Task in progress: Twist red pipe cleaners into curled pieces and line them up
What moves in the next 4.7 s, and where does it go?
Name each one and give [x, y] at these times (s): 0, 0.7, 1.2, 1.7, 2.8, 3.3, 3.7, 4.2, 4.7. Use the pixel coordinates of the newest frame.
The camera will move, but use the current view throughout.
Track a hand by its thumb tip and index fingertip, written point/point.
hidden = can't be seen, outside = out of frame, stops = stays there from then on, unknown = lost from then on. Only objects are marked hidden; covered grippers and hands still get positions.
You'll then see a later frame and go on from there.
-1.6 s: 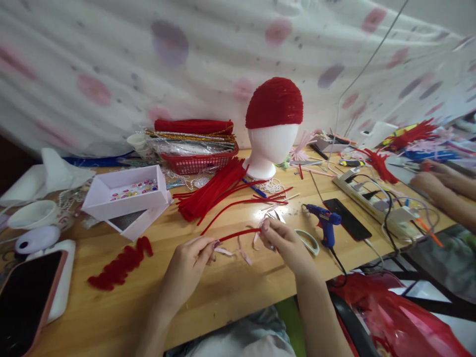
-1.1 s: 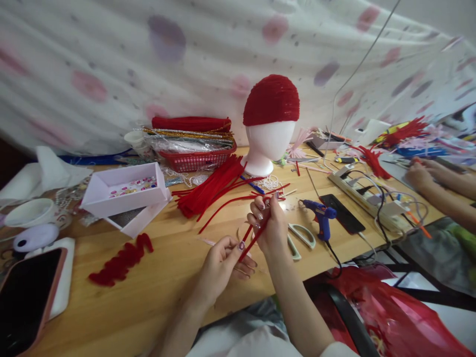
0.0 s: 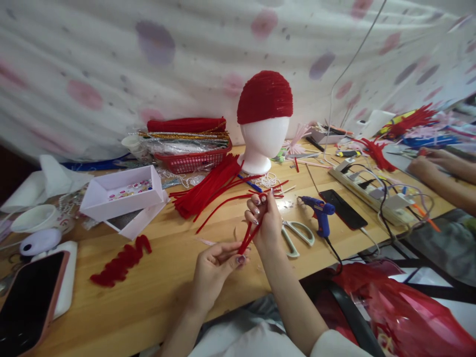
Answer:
red pipe cleaner: [251, 230] [242, 222] [242, 228] [244, 228] [243, 228] [247, 226] [248, 225] [240, 226] [241, 228]
left hand: [245, 253]/[242, 244] [223, 243]/[207, 237] [223, 244]/[208, 241] [223, 244]/[209, 241] [218, 240]/[208, 234] [234, 251]/[232, 248] [226, 246]/[227, 252] [223, 213]/[221, 215] [241, 218]/[239, 224]
right hand: [271, 183]/[264, 200] [265, 209]/[268, 202] [263, 208]/[265, 207] [276, 209]/[264, 208] [259, 213]/[257, 219] [249, 216]/[242, 227] [248, 218]/[243, 229] [235, 226]/[231, 237] [234, 234]/[235, 250]

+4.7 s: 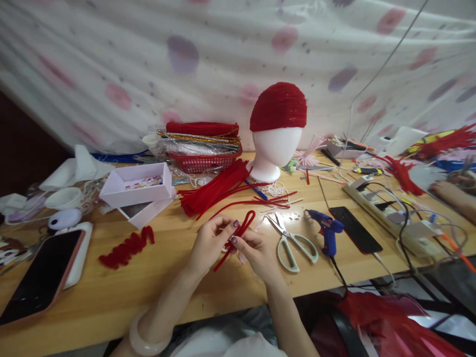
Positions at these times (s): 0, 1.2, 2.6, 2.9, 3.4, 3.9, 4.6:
red pipe cleaner: [239, 232] [241, 232] [251, 224] [251, 225] [220, 230] [224, 243] [225, 253]
left hand: [240, 222]/[239, 228] [244, 221]/[242, 228] [221, 232]/[223, 237] [224, 235]/[224, 240] [175, 219]/[174, 226] [174, 221]/[173, 231] [206, 241]/[203, 254]
right hand: [231, 237]/[231, 253] [233, 237]/[232, 249] [245, 222]/[238, 224] [240, 225]/[240, 223] [268, 239]/[262, 244] [281, 255]/[276, 267] [241, 254]/[235, 234]

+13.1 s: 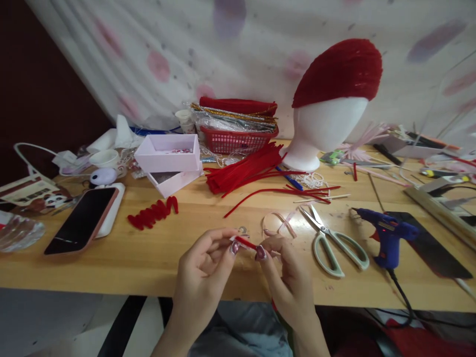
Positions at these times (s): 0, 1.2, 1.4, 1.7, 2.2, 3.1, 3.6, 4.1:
red pipe cleaner: [253, 247] [280, 161] [275, 161] [280, 166] [279, 183] [283, 180] [279, 178] [285, 173]
pale pink ribbon: [272, 225] [266, 195] [268, 189] [265, 188] [263, 205] stops
left hand: [235, 245]/[235, 234] [262, 130]/[257, 114] [267, 124]/[253, 105] [270, 131]/[257, 114] [276, 156]/[282, 134] [285, 159]/[286, 136] [279, 158]/[281, 133] [288, 157]/[279, 132]
right hand: [263, 249]/[258, 258] [288, 178]/[282, 172] [292, 182]/[276, 172] [280, 179]/[275, 174] [283, 176]/[261, 195] [287, 175]/[265, 191] [281, 178]/[263, 192] [286, 177]/[272, 190]

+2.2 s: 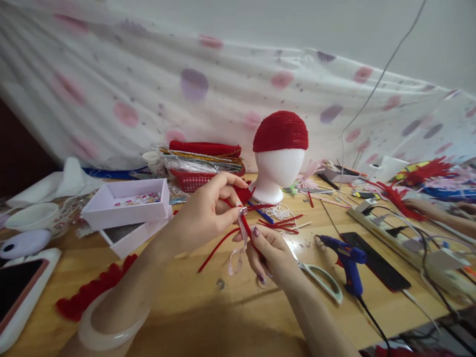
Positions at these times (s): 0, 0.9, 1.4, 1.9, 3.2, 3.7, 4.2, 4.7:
red pipe cleaner: [249, 234] [252, 230] [249, 228] [253, 221] stops
left hand: [243, 209]/[245, 189] [251, 211]/[249, 190] [246, 209]/[245, 186] [254, 206]/[243, 182] [260, 202]/[249, 197] stops
right hand: [252, 226]/[235, 245] [255, 224]/[238, 240] [250, 227]/[236, 241] [255, 226]/[244, 238] [257, 227]/[244, 240] [257, 226]/[244, 239] [254, 227]/[247, 234] [255, 227]/[248, 231]

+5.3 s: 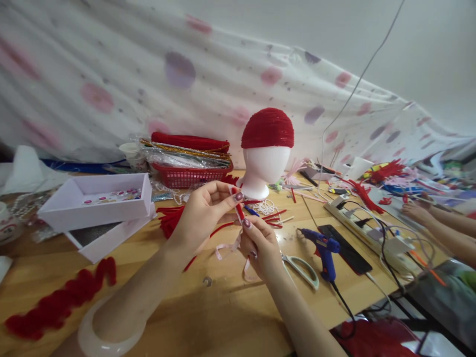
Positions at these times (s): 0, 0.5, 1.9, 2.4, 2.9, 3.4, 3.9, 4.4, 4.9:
red pipe cleaner: [241, 214] [244, 214] [261, 204] [257, 246] [254, 244] [220, 241] [233, 258] [241, 271] [228, 252]
pale pink ribbon: [231, 247] [236, 247] [242, 253] [237, 277] [236, 278] [224, 279] [223, 277] stops
left hand: [250, 195]/[238, 193] [252, 197]/[240, 194] [242, 209]/[245, 204] [254, 243]/[236, 234] [250, 236]/[242, 227] [214, 221]/[207, 219] [208, 214]/[205, 215] [226, 236]/[224, 230] [213, 224]/[211, 222]
right hand: [246, 220]/[240, 226] [246, 218]/[239, 223] [263, 214]/[257, 211] [243, 237]/[232, 233] [238, 229]/[240, 235] [217, 245]/[215, 250] [219, 241]/[218, 253] [219, 240]/[218, 248] [217, 245]/[213, 238]

